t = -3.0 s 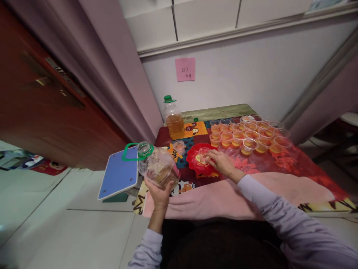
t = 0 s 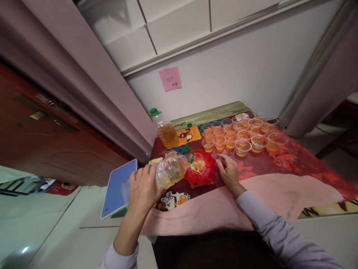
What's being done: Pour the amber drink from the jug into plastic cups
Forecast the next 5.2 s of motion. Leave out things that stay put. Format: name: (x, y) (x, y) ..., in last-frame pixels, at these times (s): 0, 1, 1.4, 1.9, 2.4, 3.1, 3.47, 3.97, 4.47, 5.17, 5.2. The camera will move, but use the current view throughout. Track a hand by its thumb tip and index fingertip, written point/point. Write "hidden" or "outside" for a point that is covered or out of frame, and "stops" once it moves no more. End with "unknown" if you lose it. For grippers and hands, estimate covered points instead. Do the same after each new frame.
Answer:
open clear plastic jug with green handle: (161, 175) (160, 175) (159, 174) (159, 175) (160, 175) (149, 185) (150, 185) (149, 184) (149, 184) (152, 183) (152, 183)
clear plastic cup: (197, 161) (197, 161) (197, 161) (197, 161) (197, 161) (197, 161) (196, 161) (219, 148) (228, 146) (229, 151) (229, 151)
left hand: (160, 186)/(157, 165) (159, 185)/(157, 164) (159, 184)/(157, 164) (159, 184)/(157, 165) (162, 185)/(155, 165) (161, 190)/(142, 189) (163, 190)/(142, 189) (164, 190)/(142, 189) (163, 190)/(142, 190) (164, 193)/(144, 190) (164, 194)/(144, 190)
right hand: (218, 161)/(218, 156) (218, 160)/(218, 156) (218, 160)/(218, 156) (218, 160)/(218, 156) (218, 160)/(218, 156) (210, 161)/(212, 154) (194, 163)/(195, 152) (215, 153)/(216, 138) (224, 153)/(227, 141) (172, 160)/(169, 160) (172, 160)/(170, 160)

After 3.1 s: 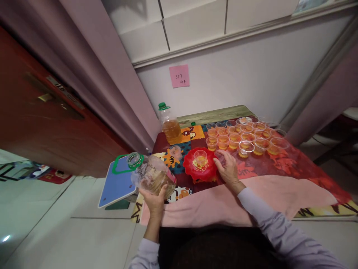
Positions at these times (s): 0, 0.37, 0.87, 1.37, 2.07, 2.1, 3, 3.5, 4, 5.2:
open clear plastic jug with green handle: (152, 176) (152, 177) (152, 176) (151, 176) (154, 175) (154, 175) (155, 174) (155, 174) (154, 173) (168, 169)
clear plastic cup: (200, 158) (199, 158) (223, 146) (231, 146) (231, 150) stops
clear plastic cup: (176, 153) (176, 153) (176, 153) (176, 153) (173, 154) (173, 154) (175, 154) (177, 152) (198, 157) (202, 160)
right hand: (214, 158)/(215, 152) (197, 160)/(199, 149) (219, 150)/(221, 136) (227, 152)/(231, 141) (175, 155)/(172, 155) (176, 155)/(173, 155) (179, 156)/(177, 156) (178, 153)/(179, 152) (198, 158)/(201, 160) (226, 163)/(224, 162)

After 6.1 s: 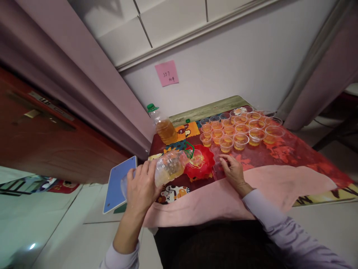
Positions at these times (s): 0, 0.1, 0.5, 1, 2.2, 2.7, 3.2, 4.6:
open clear plastic jug with green handle: (159, 171) (159, 171) (158, 170) (156, 171) (157, 171) (156, 172) (151, 177) (153, 173)
clear plastic cup: (196, 158) (196, 158) (196, 158) (196, 158) (196, 158) (196, 158) (196, 158) (214, 144)
left hand: (158, 180)/(156, 161) (157, 180)/(156, 161) (156, 180)/(155, 160) (156, 182)/(155, 161) (156, 181)/(155, 161) (159, 182)/(150, 163) (163, 184)/(144, 182) (165, 184)/(141, 181)
right hand: (221, 159)/(219, 158) (221, 159)/(219, 158) (221, 159)/(219, 158) (221, 159)/(219, 158) (221, 159)/(219, 157) (221, 158)/(219, 157) (219, 159)/(218, 158) (211, 147)/(212, 137)

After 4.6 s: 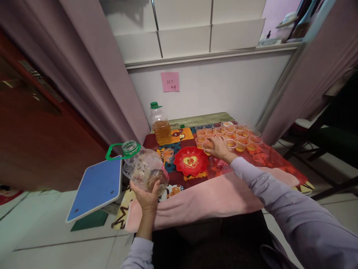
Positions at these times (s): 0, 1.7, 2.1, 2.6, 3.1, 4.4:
open clear plastic jug with green handle: (147, 169) (146, 168) (158, 162) (156, 166) (158, 162) (158, 156)
clear plastic cup: (168, 155) (192, 158) stops
left hand: (159, 180)/(131, 177) (159, 180)/(134, 177) (157, 178)/(141, 164) (153, 177)/(152, 157) (154, 171)/(158, 151) (153, 166)/(163, 146)
right hand: (205, 149)/(207, 141) (194, 161)/(195, 160) (204, 163)/(207, 153) (210, 160)/(211, 155) stops

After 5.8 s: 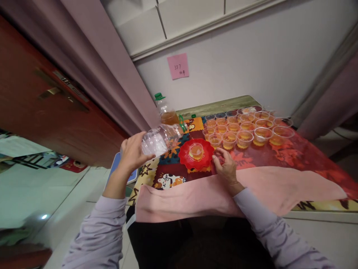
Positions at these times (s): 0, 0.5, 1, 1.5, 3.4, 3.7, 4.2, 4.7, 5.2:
clear plastic cup: (196, 152) (196, 152) (196, 152) (195, 151) (254, 147) stops
long pink towel: (230, 194) (230, 194) (230, 194) (230, 194) (230, 194) (219, 194) (224, 200) (218, 196) (219, 195)
left hand: (154, 155)/(147, 134) (169, 151)/(151, 148) (168, 152)/(148, 149) (170, 152)/(147, 150) (170, 162)/(152, 155) (168, 197)/(165, 189) (152, 210)/(151, 202) (161, 183)/(158, 178) (155, 195)/(143, 193)
right hand: (214, 156)/(215, 151) (214, 156)/(216, 150) (215, 155)/(215, 152) (190, 156)/(196, 140) (260, 162)/(272, 151) (286, 173)/(290, 171) (351, 209)/outside (297, 178)/(307, 174) (292, 181)/(304, 175)

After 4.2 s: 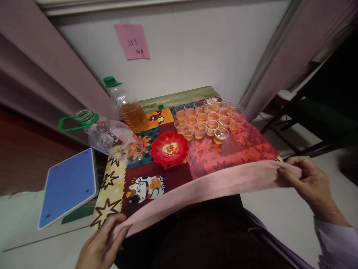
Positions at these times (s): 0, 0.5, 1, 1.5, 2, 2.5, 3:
long pink towel: (202, 188) (196, 185) (196, 183) (205, 184) (201, 182) (197, 182) (196, 183)
left hand: (126, 229)/(124, 220) (133, 192)/(128, 188) (128, 209)/(109, 212) (115, 213)/(113, 219) (112, 206)/(112, 208) (108, 188)/(99, 187) (149, 194)/(139, 182)
right hand: (278, 170)/(283, 167) (249, 155)/(253, 151) (245, 158)/(251, 151) unknown

